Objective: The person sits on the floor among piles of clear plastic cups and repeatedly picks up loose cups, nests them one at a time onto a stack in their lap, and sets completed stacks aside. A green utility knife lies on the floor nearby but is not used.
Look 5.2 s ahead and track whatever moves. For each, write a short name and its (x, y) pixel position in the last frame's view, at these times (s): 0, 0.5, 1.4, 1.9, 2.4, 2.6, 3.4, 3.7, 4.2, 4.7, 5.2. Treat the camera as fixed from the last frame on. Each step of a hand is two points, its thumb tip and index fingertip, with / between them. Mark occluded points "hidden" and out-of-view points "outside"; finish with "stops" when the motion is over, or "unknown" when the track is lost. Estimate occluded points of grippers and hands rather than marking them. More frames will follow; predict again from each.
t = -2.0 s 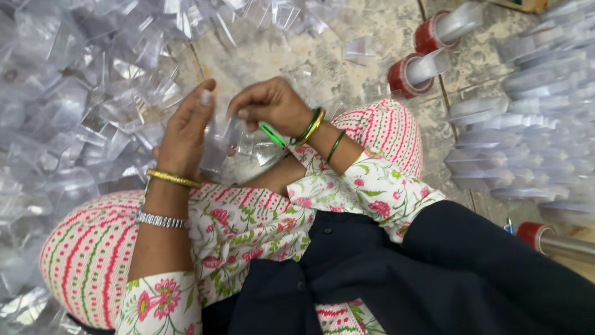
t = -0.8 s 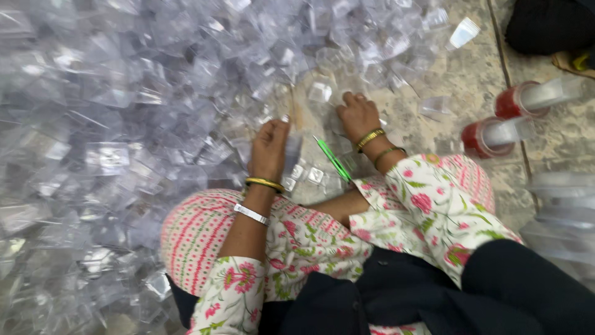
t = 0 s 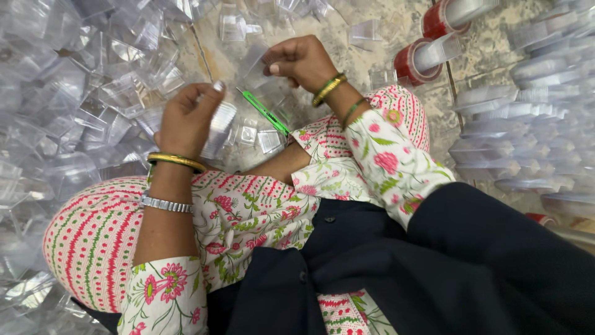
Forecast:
clear plastic cup: (255, 67) (252, 80) (252, 71) (285, 46) (413, 42) (450, 41) hidden hidden hidden hidden hidden
clear plastic cup: hidden hidden hidden hidden hidden (244, 85) (268, 66) (271, 68) (263, 79) (441, 48) (456, 45)
left hand: (217, 89)/(219, 95) (226, 91)/(232, 103) (224, 90)/(232, 96) (213, 98)/(222, 95) (211, 102)/(217, 100) (218, 95)/(217, 103) (216, 84)/(236, 96) (223, 91)/(239, 99) (237, 106)/(242, 92) (236, 106)/(235, 83) (239, 116)/(242, 85)
right hand: (274, 70)/(267, 59) (278, 87)/(276, 76) (284, 72)/(279, 69) (316, 45)/(310, 41) (444, 63)/(448, 59) (445, 33)/(454, 26) (288, 80)/(285, 70) (289, 86)/(283, 77) (287, 96)/(282, 86) (462, 31)/(465, 22) (369, 27)/(372, 38)

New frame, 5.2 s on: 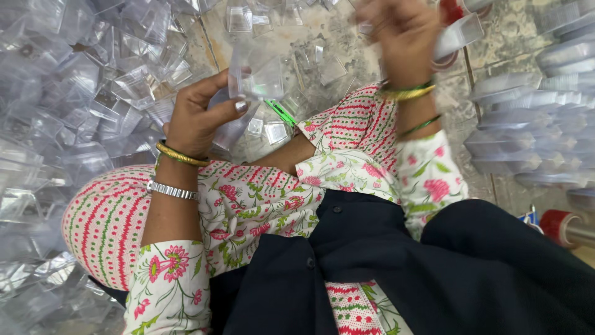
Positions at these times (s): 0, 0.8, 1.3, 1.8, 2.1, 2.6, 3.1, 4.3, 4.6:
stack of nested clear plastic cups: (232, 121) (224, 118) hidden hidden hidden (223, 109) (222, 117) (245, 119) (250, 120)
clear plastic cup: (256, 74) (242, 78) (245, 65) (257, 69) (257, 68) (248, 63) (236, 63) hidden hidden
left hand: (243, 107)/(245, 76) (239, 102)/(232, 64) (244, 92)/(234, 61) (247, 93)/(236, 70) (231, 97)/(225, 74) (233, 97)/(224, 76) (231, 89)/(226, 73) (261, 102)/(252, 79) (254, 94)/(241, 61)
right hand: (375, 14)/(377, 26) (266, 111)/(249, 99) (272, 87)/(263, 74) (284, 81)/(277, 70) (292, 69)/(287, 57) (281, 76)/(274, 62) (273, 70)/(272, 59) (276, 62)/(270, 53) (254, 88)/(248, 85)

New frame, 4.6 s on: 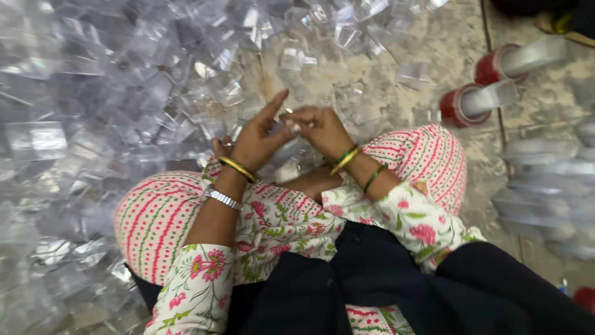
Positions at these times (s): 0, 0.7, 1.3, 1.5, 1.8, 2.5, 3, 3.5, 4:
stack of nested clear plastic cups: (284, 149) (249, 124) (235, 119) (233, 115) (234, 115) (247, 116) (229, 117) (237, 121) (260, 134)
clear plastic cup: (293, 58) (286, 67) (310, 89) (305, 81) (291, 76) hidden hidden hidden hidden
clear plastic cup: hidden hidden hidden hidden hidden (275, 59) (280, 85) (259, 82) (266, 85)
left hand: (292, 128)/(285, 97) (211, 88)/(235, 92) (203, 85)/(217, 89) (201, 83)/(210, 85) (204, 90)/(218, 82) (236, 87)/(230, 85) (196, 90)/(211, 84) (216, 84)/(225, 88) (264, 104)/(249, 89)
right hand: (292, 121)/(286, 118) (287, 58)/(292, 50) (315, 87)/(319, 70) (311, 81)/(311, 70) (287, 88)/(287, 84) (286, 89)/(279, 71) (284, 87)/(279, 74) (257, 84)/(260, 59) (286, 102)/(276, 70)

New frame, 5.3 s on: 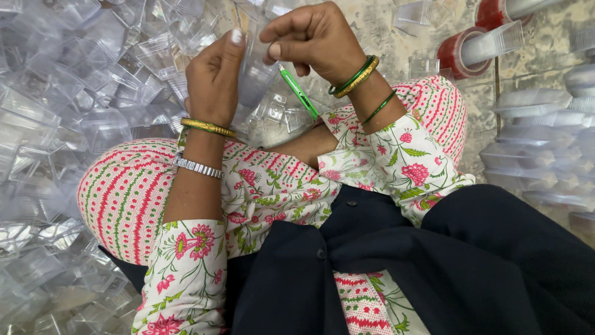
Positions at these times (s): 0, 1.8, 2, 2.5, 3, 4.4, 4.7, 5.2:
stack of nested clear plastic cups: (249, 88) (245, 93) (251, 92) (243, 91) (236, 91) stops
clear plastic cup: hidden hidden hidden hidden hidden (296, 14) (269, 12) (274, 30)
left hand: (237, 40)/(242, 33) (247, 55)/(243, 36) (244, 53)/(247, 39) (200, 33)/(246, 46) (230, 48)/(233, 52) (230, 44)/(225, 38) (227, 39)/(222, 36) (224, 39)/(217, 36)

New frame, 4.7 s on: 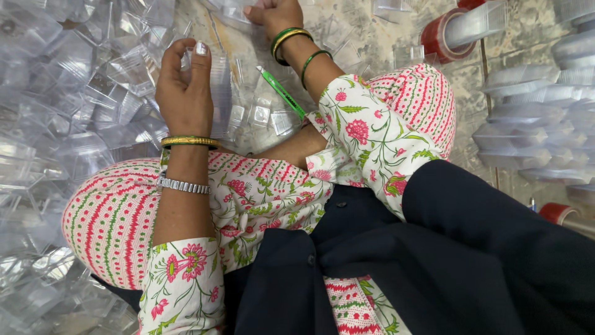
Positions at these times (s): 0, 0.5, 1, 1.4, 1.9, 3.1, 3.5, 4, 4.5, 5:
stack of nested clear plastic cups: (218, 95) (217, 94) (228, 107) (241, 113) (242, 112) (220, 105) (230, 108) (206, 84) (213, 86) (225, 95)
clear plastic cup: (244, 13) (251, 32) (244, 15) (248, 22) (251, 33) hidden hidden hidden hidden hidden
clear plastic cup: hidden hidden hidden hidden hidden hidden hidden hidden (269, 19) (288, 22)
left hand: (201, 47)/(197, 44) (199, 47)/(191, 44) (220, 66)/(219, 68) (239, 66)/(252, 68) (241, 71)/(252, 72) (209, 53)/(203, 64) (230, 73)/(214, 68) (153, 42)/(177, 28) (145, 42)/(198, 19) (203, 50)/(223, 39)
right hand: outside/(251, 6) (255, 28)/(250, 20) (267, 16)/(263, 6) (279, 37)/(274, 25) (282, 36)/(278, 33) (261, 32)/(259, 22) (244, 48)/(238, 44) (230, 11)/outside (282, 11)/(278, 2) (292, 15)/outside

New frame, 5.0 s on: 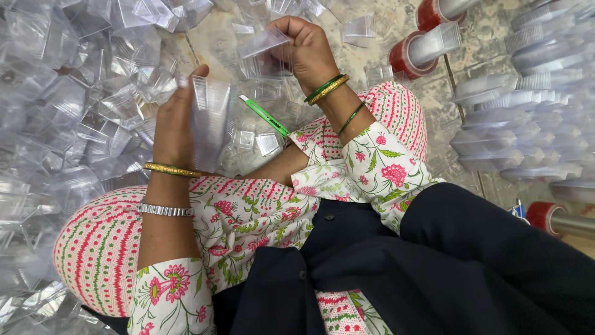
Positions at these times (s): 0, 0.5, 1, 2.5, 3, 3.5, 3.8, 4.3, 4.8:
stack of nested clear plastic cups: (209, 121) (219, 112) (213, 112) (231, 112) (241, 113) (242, 83) (236, 88) (238, 92) (243, 76)
left hand: (185, 81)/(206, 71) (199, 85)/(203, 61) (153, 77)/(211, 72) (234, 94)/(224, 69) (234, 89)/(224, 66) (235, 108)/(231, 91) (201, 85)/(198, 55) (194, 86)/(222, 77) (218, 109)/(206, 86)
right hand: (267, 46)/(265, 32) (261, 78)/(258, 70) (269, 84)/(262, 68) (260, 66)/(250, 59) (253, 108)/(251, 76) (270, 80)/(268, 55) (264, 73)/(263, 56) (258, 91)/(251, 35) (246, 107)/(272, 36)

